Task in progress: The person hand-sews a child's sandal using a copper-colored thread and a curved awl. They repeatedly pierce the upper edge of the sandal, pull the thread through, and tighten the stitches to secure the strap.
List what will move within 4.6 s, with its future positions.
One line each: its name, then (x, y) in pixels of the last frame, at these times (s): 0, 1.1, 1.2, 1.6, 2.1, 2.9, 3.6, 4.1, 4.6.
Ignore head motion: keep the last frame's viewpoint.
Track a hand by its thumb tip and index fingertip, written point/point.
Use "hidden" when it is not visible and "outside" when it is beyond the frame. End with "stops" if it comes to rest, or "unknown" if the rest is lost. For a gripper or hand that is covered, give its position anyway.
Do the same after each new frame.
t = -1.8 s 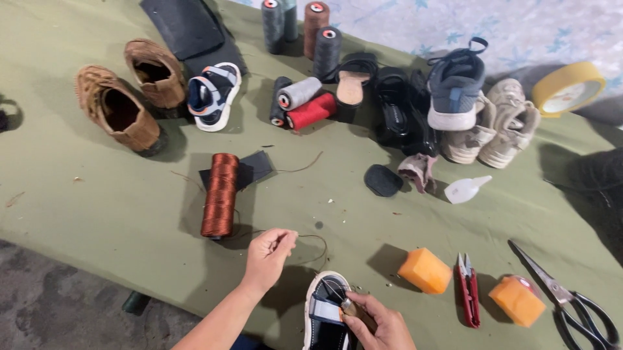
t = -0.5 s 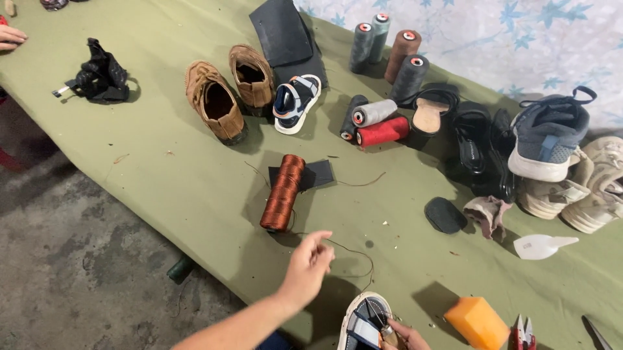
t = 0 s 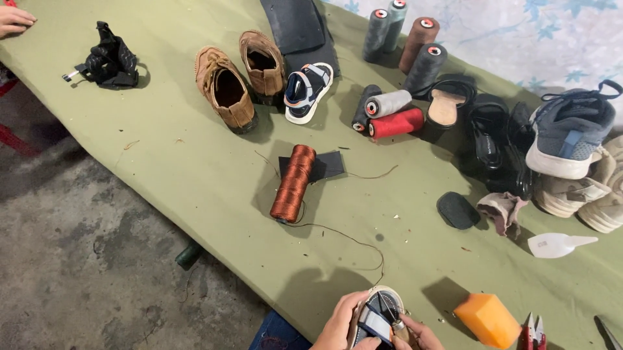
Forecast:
child's navy sandal with grey SPORT strap: (376, 324) (384, 327) (383, 328) (387, 328) (377, 329) (384, 331) (384, 331) (374, 336) (375, 339)
wooden-handled awl: (399, 329) (405, 337) (404, 339) (412, 337) (400, 335) (416, 332) (414, 330) (406, 333) (407, 335)
length of copper thread: (352, 239) (352, 239) (352, 239) (352, 239) (336, 238) (334, 246) (334, 246) (339, 251) (332, 249)
left hand: (378, 336)/(366, 292) (375, 327)/(378, 289) (374, 328)/(379, 289) (371, 336)/(387, 297) (371, 259)/(383, 271) (378, 289)/(361, 248) (370, 304)/(389, 305) (366, 271)/(378, 276) (376, 269)/(381, 272)
right hand: (394, 341)/(399, 317) (394, 343)/(400, 321) (393, 344)/(400, 322) (409, 328)/(403, 325) (392, 345)/(397, 319) (413, 344)/(416, 319) (408, 343)/(411, 316) (401, 348)/(405, 319) outside/(408, 321)

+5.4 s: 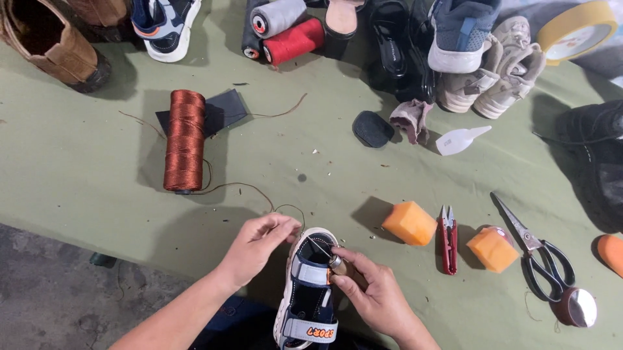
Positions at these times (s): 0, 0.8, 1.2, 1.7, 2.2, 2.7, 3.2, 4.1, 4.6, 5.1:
child's navy sandal with grey SPORT strap: (310, 290) (306, 294) (305, 299) (302, 302) (300, 295) (286, 278) (286, 271) (285, 278) stops
wooden-handled awl: (337, 263) (331, 266) (325, 265) (327, 272) (329, 264) (369, 269) (400, 241) (403, 247) stops
length of copper thread: (267, 198) (262, 192) (262, 192) (262, 192) (261, 191) (236, 210) (230, 193) (309, 236) (308, 221) (308, 217)
left hand: (292, 226)/(302, 228) (319, 266)/(338, 244) (315, 264)/(334, 250) (306, 271)/(332, 256) (302, 268)/(330, 253) (283, 241)/(300, 218) (269, 232)/(259, 222) (277, 236)/(283, 232) (280, 225)/(280, 234) (282, 207)/(282, 214)
right hand: (336, 277)/(332, 253) (334, 282)/(330, 255) (330, 286)/(330, 256) (340, 290)/(323, 269) (336, 287)/(335, 263) (373, 290)/(368, 266) (392, 257)/(403, 243) (321, 233)/(317, 238) (326, 224)/(325, 235) (330, 223)/(331, 234)

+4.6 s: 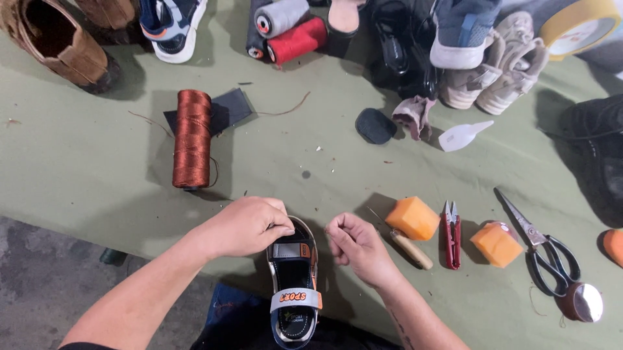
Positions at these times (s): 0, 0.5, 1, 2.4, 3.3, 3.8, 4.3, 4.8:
large spool of copper thread: (192, 139) (192, 139) (192, 139) (192, 139) (192, 139) (192, 139) (187, 125) (93, 172)
length of copper thread: (313, 224) (313, 220) (321, 223) (332, 217) (332, 220) (321, 219) (260, 206) (260, 192)
left hand: (286, 228)/(286, 237) (288, 211)/(287, 217) (276, 233)/(285, 228) (285, 212)/(283, 206) (279, 233)/(274, 229) (263, 233)/(258, 242) (216, 164)/(191, 129) (90, 184)/(96, 167)
right hand: (331, 227)/(331, 237) (335, 226)/(336, 236) (346, 221)/(343, 227) (366, 216)/(363, 223) (357, 220)/(353, 224) (357, 219)/(352, 222) (359, 221)/(360, 231) (367, 214)/(364, 221)

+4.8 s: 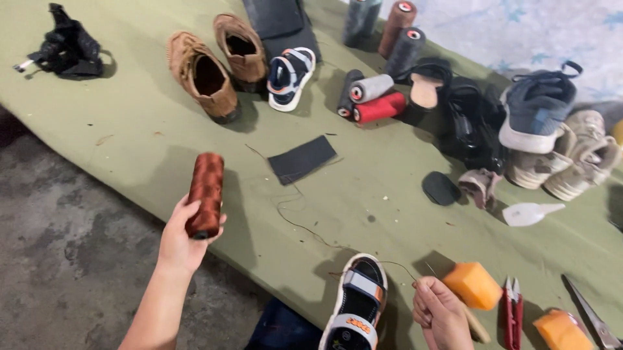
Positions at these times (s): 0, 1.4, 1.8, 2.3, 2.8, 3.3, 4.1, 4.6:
length of copper thread: (321, 240) (319, 233) (338, 238) (310, 224) (288, 220) (288, 229) (277, 223) (274, 216)
left hand: (201, 205)/(205, 191) (178, 77)/(176, 77) (313, 216)/(315, 220) (335, 267)/(333, 266) (329, 256)/(331, 248) (351, 258)/(349, 260) (358, 245)/(347, 242) (336, 245)/(346, 248)
right hand: (421, 286)/(417, 293) (405, 293)/(402, 296) (408, 290)/(402, 290) (427, 286)/(427, 296) (437, 290)/(435, 298) (432, 289)/(426, 291) stops

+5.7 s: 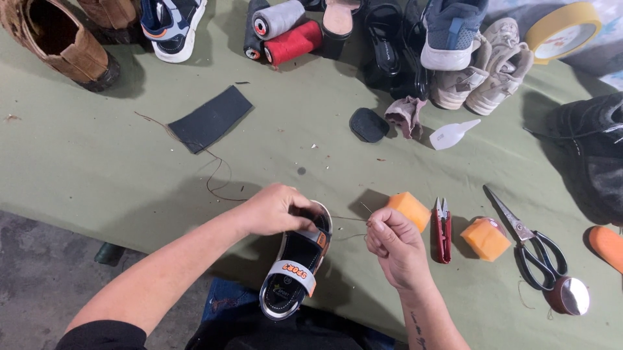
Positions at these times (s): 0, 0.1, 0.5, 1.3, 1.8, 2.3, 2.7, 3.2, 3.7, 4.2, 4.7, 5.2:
child's navy sandal with grey SPORT strap: (296, 262) (297, 264) (291, 269) (290, 265) (293, 269) (290, 277) (291, 276) (292, 274) (291, 270) (291, 273) (293, 278) (292, 288)
length of copper thread: (224, 197) (223, 200) (214, 197) (209, 193) (214, 197) (212, 198) (272, 202) (234, 160) (239, 182) (240, 165) (243, 162) (245, 180)
left hand: (316, 230)/(324, 215) (317, 231)/(323, 222) (323, 212)/(328, 215) (294, 196)/(304, 192) (284, 210)/(304, 204) (283, 207)/(288, 211) (252, 179)/(262, 184) (262, 192)/(274, 184) (274, 212)/(286, 215) (279, 201)/(278, 203) (272, 194)/(278, 196) (268, 221)/(273, 220)
right hand: (375, 222)/(373, 230) (371, 226)/(368, 233) (316, 245)/(321, 222) (366, 238)/(356, 240) (333, 238)/(328, 209) (312, 249)/(319, 247) (307, 262)/(328, 280) (306, 262)/(323, 280) (296, 264)/(304, 266) (296, 266)/(304, 269) (300, 269)/(310, 275) (382, 274)/(389, 268)

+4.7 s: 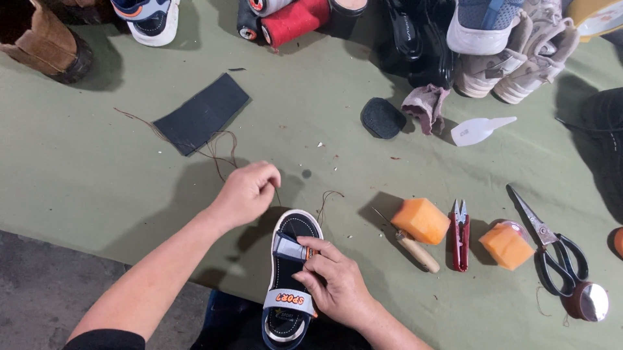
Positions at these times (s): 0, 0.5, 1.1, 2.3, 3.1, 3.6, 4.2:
child's navy sandal with grey SPORT strap: (291, 279) (290, 290) (287, 307) (286, 302) (289, 291) (294, 301) (302, 300)
wooden-handled awl: (413, 248) (413, 248) (399, 277) (350, 285) (349, 274) (341, 227) (359, 275)
length of copper thread: (232, 158) (231, 186) stops
left hand: (267, 187)/(274, 190) (263, 219)/(269, 217) (289, 249)/(282, 246) (306, 259)/(308, 267) (279, 232)/(291, 237) (285, 249)/(304, 239) (290, 257)/(306, 239)
right hand: (298, 273)/(309, 277) (386, 274)/(393, 267) (392, 278)/(396, 259) (328, 283)/(338, 279) (332, 279)/(340, 251) (313, 240)/(322, 208) (335, 276)/(339, 268)

